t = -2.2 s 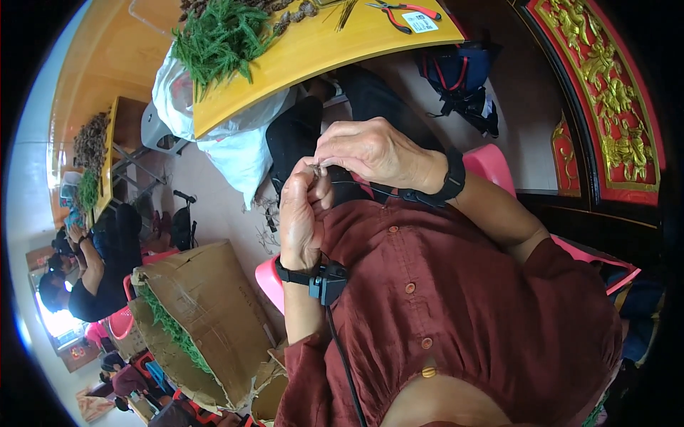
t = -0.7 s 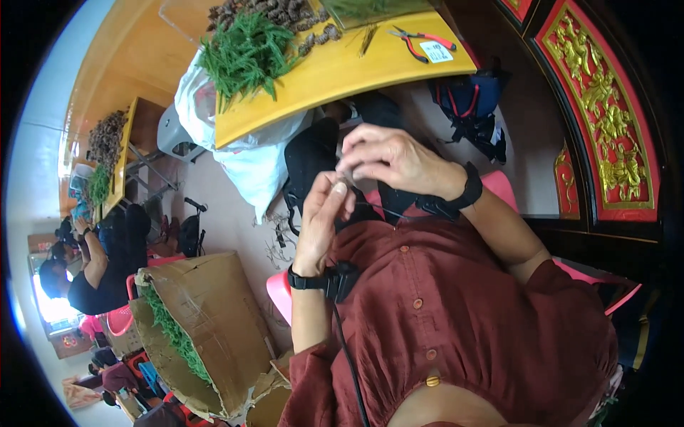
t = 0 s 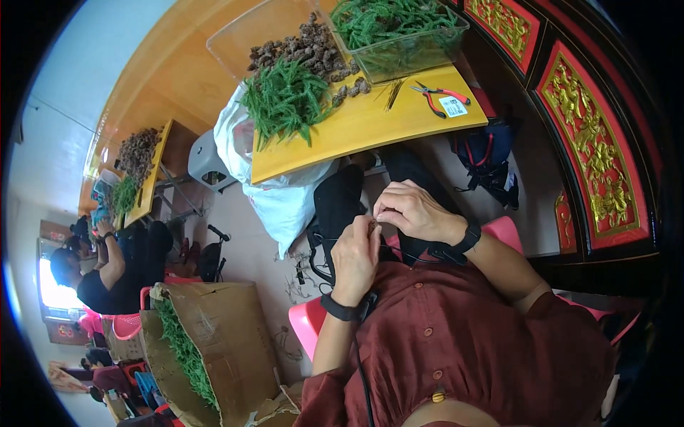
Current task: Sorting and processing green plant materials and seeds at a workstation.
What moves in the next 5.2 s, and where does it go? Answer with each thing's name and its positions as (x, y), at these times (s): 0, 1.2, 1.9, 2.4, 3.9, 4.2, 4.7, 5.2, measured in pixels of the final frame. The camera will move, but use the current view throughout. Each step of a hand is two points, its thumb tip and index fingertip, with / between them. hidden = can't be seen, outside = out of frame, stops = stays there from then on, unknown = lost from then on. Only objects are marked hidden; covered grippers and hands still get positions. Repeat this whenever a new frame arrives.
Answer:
small brown pine cone on a wire: hidden (399, 178) (409, 189) (386, 174) (402, 201) (396, 203) (392, 214) (386, 223)
green pine sprig: hidden hidden (264, 117) (242, 118) (327, 158) (351, 184) (360, 193) (358, 208)
left hand: (377, 227)/(370, 223) (297, 103)/(260, 95) (278, 129)/(256, 130) (254, 117)/(229, 115) (309, 167)/(299, 148) (337, 208)/(334, 188) (362, 212)/(354, 204) (366, 223)/(361, 214)
right hand: (382, 218)/(381, 211) (404, 162)/(398, 167) (411, 176)/(405, 182) (388, 158)/(383, 164) (403, 186)/(397, 193) (397, 186)/(388, 189) (393, 200)/(386, 205) (386, 208)/(381, 213)

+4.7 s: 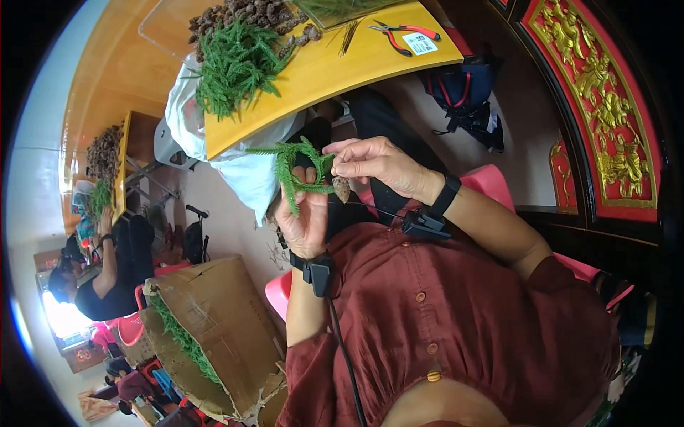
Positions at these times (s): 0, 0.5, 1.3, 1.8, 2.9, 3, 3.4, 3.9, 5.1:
green pine sprig: (298, 167) (301, 183) (319, 175) (322, 184) (325, 186) (326, 186) (328, 187) (328, 175) (320, 155)
left hand: (303, 190)/(294, 181) (314, 201)/(306, 189) (300, 178)/(296, 166) (307, 180)/(306, 176) (310, 179)/(313, 173) (310, 178)/(314, 173) (318, 179)/(322, 176) (326, 180)/(322, 176) (320, 180)/(319, 170)
right hand: (340, 170)/(334, 177) (332, 181)/(329, 188) (338, 180)/(335, 174) (336, 177)/(337, 173) (335, 179)/(334, 173) (337, 177)/(336, 172) (336, 171)/(337, 172) (338, 166)/(337, 170) unknown

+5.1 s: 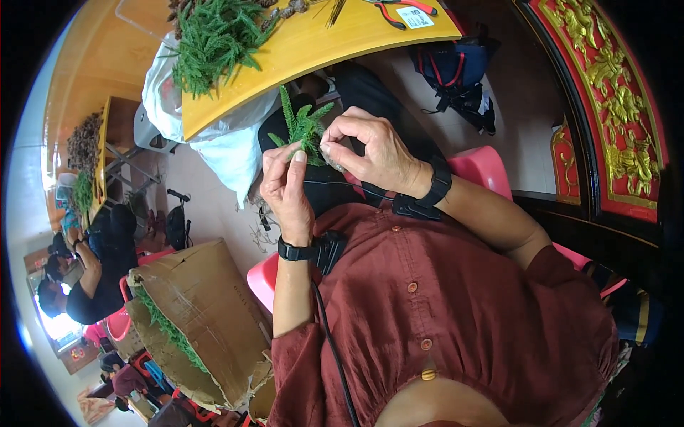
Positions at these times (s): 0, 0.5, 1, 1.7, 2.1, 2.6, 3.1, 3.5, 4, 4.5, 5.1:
small brown pine cone on a wire: hidden hidden hidden (323, 163) (322, 156) (315, 159) (313, 163) (313, 169) (312, 176) (311, 183) (304, 208)
green pine sprig: (302, 127) (312, 129) (322, 127) (316, 128) (313, 134) (306, 137) (309, 142) (313, 133) (308, 150) (325, 183) (324, 211)
left hand: (302, 156)/(302, 145) (302, 152)/(304, 146) (316, 153)/(319, 147) (298, 158)/(306, 152) (306, 160)/(310, 151) (297, 158)/(299, 146) (298, 156)/(303, 144) (307, 162)/(308, 153) (298, 161)/(297, 154) (306, 165)/(311, 165) (304, 182)/(313, 183)

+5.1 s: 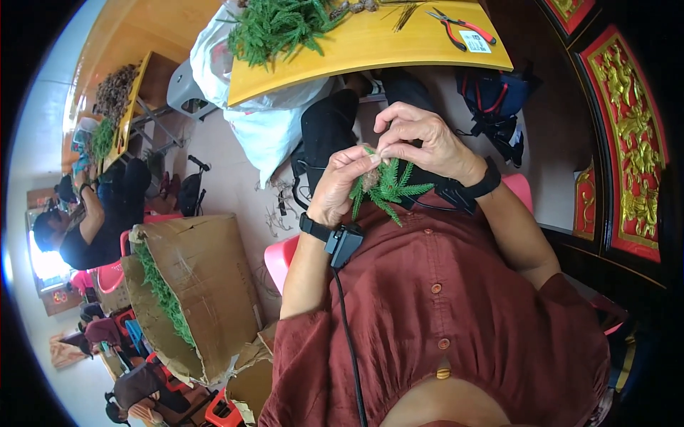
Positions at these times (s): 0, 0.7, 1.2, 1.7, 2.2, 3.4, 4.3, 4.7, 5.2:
small brown pine cone on a wire: (371, 179) (360, 175) (370, 177) (382, 166) (369, 169) hidden (352, 178) stops
green pine sprig: (389, 187) (378, 186) (388, 186) (394, 165) (392, 178) (396, 153) (376, 177) (375, 184) (379, 188)
red and black needle-nose pliers: (457, 28) (457, 28) (457, 28) (457, 28) (457, 28) (458, 22) (397, 108) (391, 134) (390, 138)
left hand: (374, 156)/(382, 159) (367, 152)/(373, 156) (379, 160)/(383, 164) (381, 147)/(385, 151) (377, 147)/(383, 151) (386, 142)/(386, 140) (354, 153)/(360, 150) (352, 154)/(358, 157) (360, 156)/(369, 152)
right hand: (389, 152)/(386, 151) (382, 149)/(381, 146) (388, 154)/(386, 150) (394, 134)/(389, 128) (404, 149)/(390, 140) (450, 31)/(473, 13) (405, 118)/(390, 106) (401, 140)/(384, 130) (398, 141)/(384, 134)

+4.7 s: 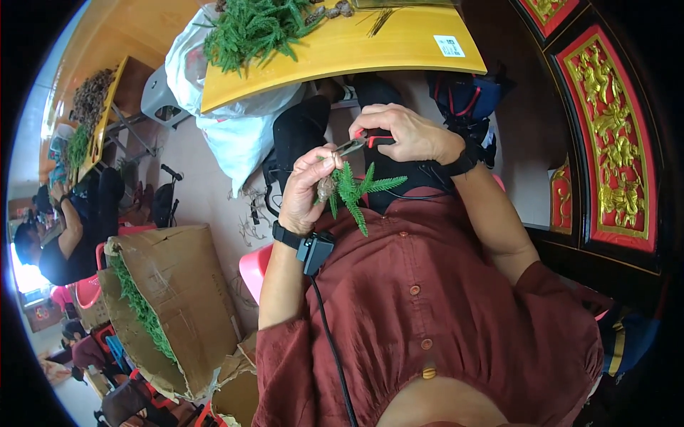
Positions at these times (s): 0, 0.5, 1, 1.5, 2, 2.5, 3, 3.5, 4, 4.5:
small brown pine cone on a wire: (325, 188) (328, 190) (330, 173) (329, 178) (331, 187) (335, 170) (335, 163) (336, 162) (338, 161) (318, 144)
green pine sprig: (352, 191) (356, 195) (350, 175) (353, 180) (360, 195) (354, 167) (339, 156) (337, 155) (349, 166) (330, 145)
red and black needle-nose pliers: (366, 141) (365, 145) (367, 136) (367, 136) (368, 140) (366, 126) (364, 138) (360, 142) (363, 130) (351, 123)
left hand: (328, 162)/(334, 164) (336, 163)/(345, 159) (334, 149)/(339, 146) (332, 150)/(336, 147) (340, 162)/(342, 168) (331, 144)/(336, 140) (329, 140)/(331, 139) (328, 141)/(328, 144) (332, 138)/(337, 139) (310, 121)/(313, 119)
right hand: (377, 146)/(360, 136) (374, 147)/(359, 140) (381, 146)/(373, 138) (382, 144)/(367, 130) (376, 141)/(367, 130) (372, 142)/(371, 133) (369, 150)/(373, 144) (370, 152)/(373, 146) (375, 134)/(382, 127) (352, 126)/(362, 120)

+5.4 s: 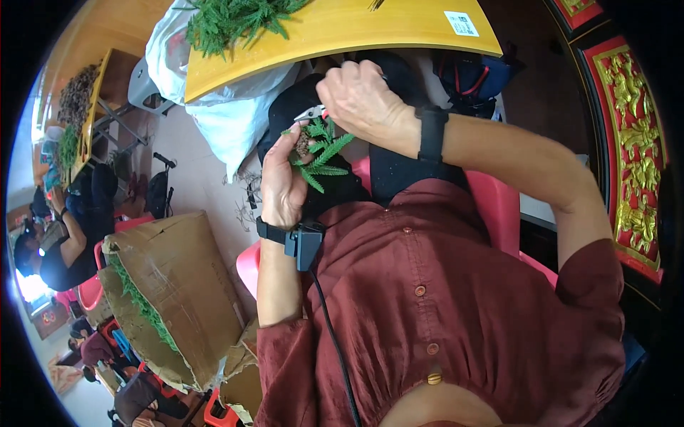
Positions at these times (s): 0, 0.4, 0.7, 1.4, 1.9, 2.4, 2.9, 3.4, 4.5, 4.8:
small brown pine cone on a wire: (302, 143) (309, 156) (324, 157) (334, 156) (333, 157) (329, 161) hidden hidden (322, 171) (319, 172)
green pine sprig: (322, 153) (326, 158) (338, 160) (348, 160) (349, 166) (347, 167) (336, 163) (317, 135) (343, 185) (341, 188)
red and black needle-nose pliers: (323, 111) (343, 118) (355, 130) (365, 134) (366, 134) (362, 134) (357, 134) stops
left hand: (293, 126)/(305, 123) (301, 144)/(303, 129) (316, 144)/(314, 126) (330, 142)/(331, 126) (329, 145)/(332, 130) (326, 143)/(331, 130) (322, 142)/(319, 134) (324, 143)/(312, 136) (323, 147)/(326, 143) (321, 151)/(327, 141)
right hand: (338, 98)/(343, 88) (370, 132)/(369, 119) (376, 146)/(371, 140) (389, 151)/(388, 144) (394, 152)/(392, 143) (392, 149)/(390, 140) (369, 153)/(379, 145) (364, 155)/(377, 150) (375, 137)/(371, 125) (372, 143)/(371, 131)

